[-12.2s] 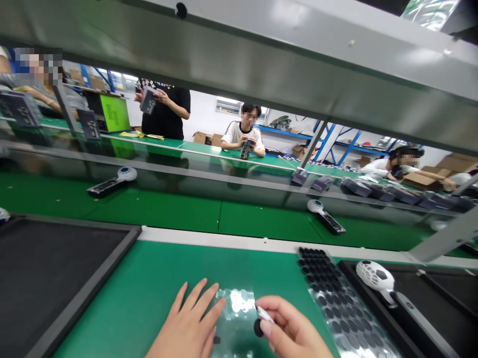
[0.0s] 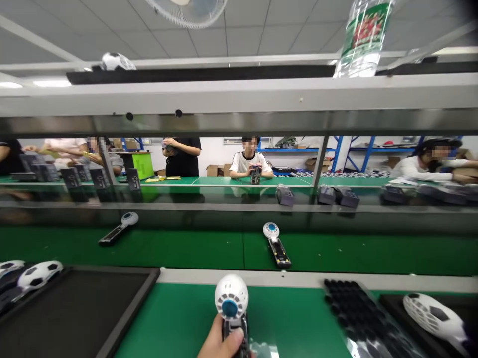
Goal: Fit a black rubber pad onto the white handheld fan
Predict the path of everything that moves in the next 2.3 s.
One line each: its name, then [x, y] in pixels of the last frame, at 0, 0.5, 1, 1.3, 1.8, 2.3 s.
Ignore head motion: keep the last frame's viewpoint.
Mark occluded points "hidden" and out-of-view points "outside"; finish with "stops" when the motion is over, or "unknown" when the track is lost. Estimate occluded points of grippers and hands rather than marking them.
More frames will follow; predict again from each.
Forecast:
white handheld fan with open black handle: [233, 320] [240, 328] [247, 337] [256, 346] [257, 350] [259, 350]

